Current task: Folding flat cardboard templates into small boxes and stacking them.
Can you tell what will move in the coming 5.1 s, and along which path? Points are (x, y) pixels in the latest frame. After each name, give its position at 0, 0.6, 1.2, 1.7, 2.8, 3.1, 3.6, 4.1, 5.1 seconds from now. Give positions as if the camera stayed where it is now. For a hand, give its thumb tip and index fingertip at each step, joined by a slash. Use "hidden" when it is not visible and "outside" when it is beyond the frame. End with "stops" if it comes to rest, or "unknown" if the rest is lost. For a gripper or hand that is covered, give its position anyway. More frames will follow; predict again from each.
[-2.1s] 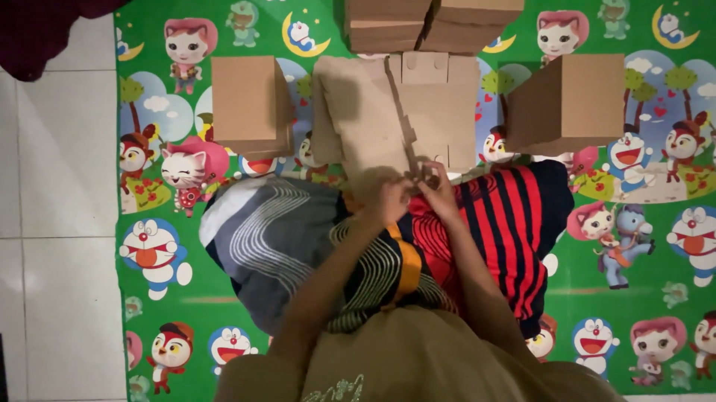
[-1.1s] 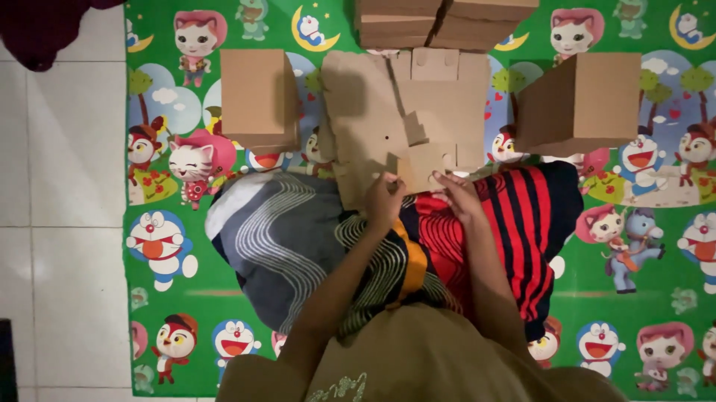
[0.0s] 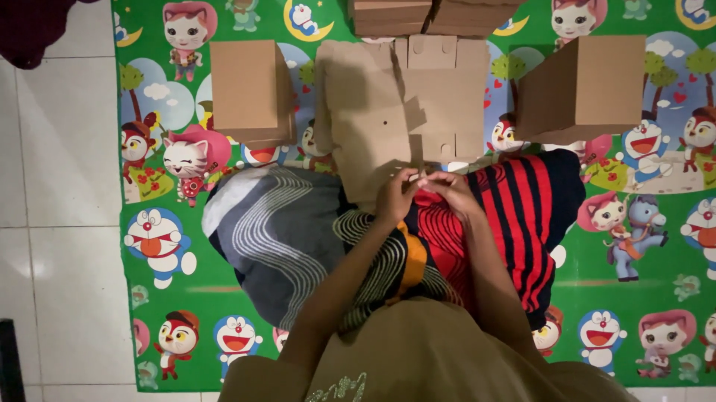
brown cardboard folding box: (373, 125) (373, 118) (374, 114) (372, 116) (377, 131) (379, 137) (382, 143) (389, 126) (366, 121)
left hand: (422, 182)/(417, 171) (418, 178)/(417, 171) (419, 130)/(411, 136) (398, 133)/(392, 140) (413, 153)/(407, 150) (408, 146)/(405, 148) (418, 158)/(413, 157) (388, 175)/(389, 171) (382, 163)/(380, 156)
right hand: (420, 185)/(423, 177) (417, 176)/(416, 169) (420, 159)/(419, 152) (426, 153)/(425, 152) (409, 162)/(413, 160) (411, 160)/(415, 156) (415, 156)/(417, 153) (441, 125)/(435, 118) (405, 149)/(418, 147)

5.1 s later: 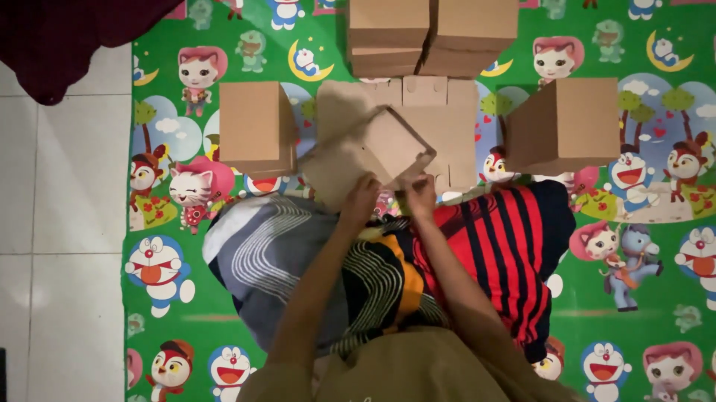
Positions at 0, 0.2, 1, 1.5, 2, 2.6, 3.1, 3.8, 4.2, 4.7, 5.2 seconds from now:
brown cardboard folding box: (367, 154) (367, 158) (373, 156) (374, 153) (413, 142) (393, 152) (400, 157) (391, 165) (387, 165) (390, 168) (425, 149)
left hand: (382, 193)/(380, 187) (378, 197)/(380, 188) (394, 187)/(395, 186) (400, 192)/(401, 181) (408, 173)/(412, 168) (370, 166)/(369, 168) (425, 101)/(413, 109) (424, 150)/(420, 142) (422, 153)/(413, 147) (414, 156)/(413, 147) (387, 179)/(365, 153)
right hand: (404, 180)/(416, 179) (417, 185)/(420, 180) (408, 186)/(407, 184) (402, 187)/(404, 184) (439, 191)/(439, 187) (427, 135)/(433, 123) (436, 140)/(440, 130) (429, 145)/(430, 143) (424, 153)/(425, 150) (420, 158)/(428, 137) (414, 116)/(409, 117)

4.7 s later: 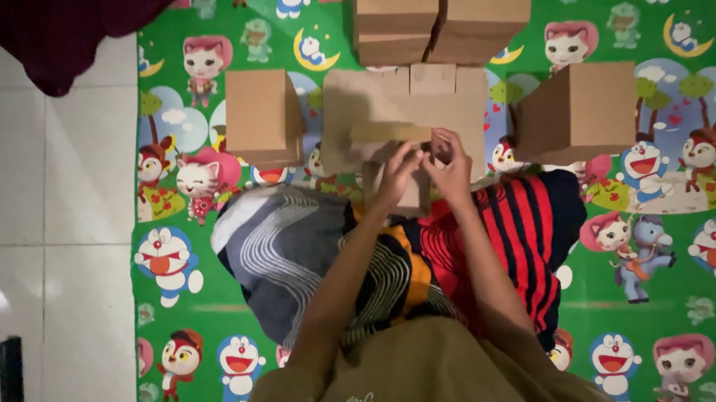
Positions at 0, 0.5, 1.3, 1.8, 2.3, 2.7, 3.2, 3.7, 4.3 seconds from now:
brown cardboard folding box: (395, 162) (431, 142) (410, 131) (409, 126) (406, 131) (410, 136) (414, 145) (426, 142) (407, 136)
left hand: (419, 151)/(418, 140) (392, 174)/(369, 147) (391, 181)/(376, 162) (406, 190)/(410, 180) (401, 191)/(404, 184) (402, 190)/(409, 190) (403, 203)/(403, 195) (383, 182)/(393, 174) (365, 133)/(354, 124)
right hand: (425, 152)/(433, 131) (419, 109)/(414, 110) (418, 191)/(423, 192) (412, 188)/(416, 184) (407, 196)/(409, 194) (404, 202)/(406, 198) (399, 204)/(410, 202) (413, 189)/(424, 195) (433, 88)/(437, 81)

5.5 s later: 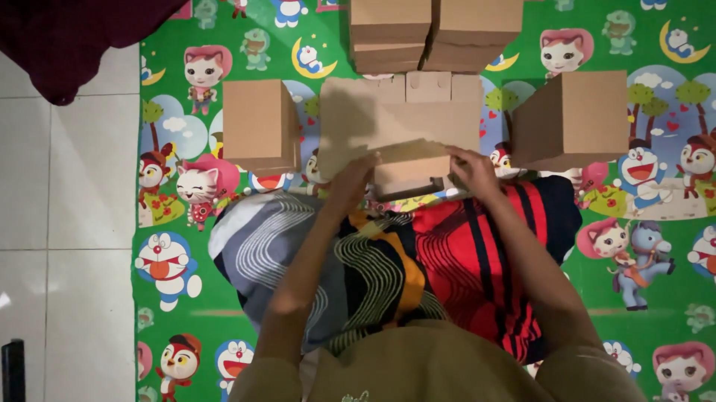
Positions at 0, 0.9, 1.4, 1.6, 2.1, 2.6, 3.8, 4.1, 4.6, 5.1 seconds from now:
brown cardboard folding box: (412, 170) (407, 174) (407, 198) (396, 208) (396, 206) (394, 202) (392, 203) (392, 201) (362, 171) (258, 108)
left hand: (373, 174)/(379, 156) (391, 195)/(376, 177) (388, 210)/(370, 194) (379, 209)/(355, 191) (376, 211)/(353, 192) (362, 205)/(349, 198) (353, 202)/(361, 200) (351, 204)/(354, 201) (337, 211)/(319, 197) (268, 220)/(257, 212)
right hand: (452, 162)/(446, 149) (437, 184)/(442, 169) (438, 197)/(440, 182) (432, 208)/(432, 188) (438, 201)/(434, 194) (434, 202)/(433, 196) (433, 200)/(430, 198) (433, 200)/(430, 197) (395, 202)/(399, 178) (295, 128)/(296, 112)

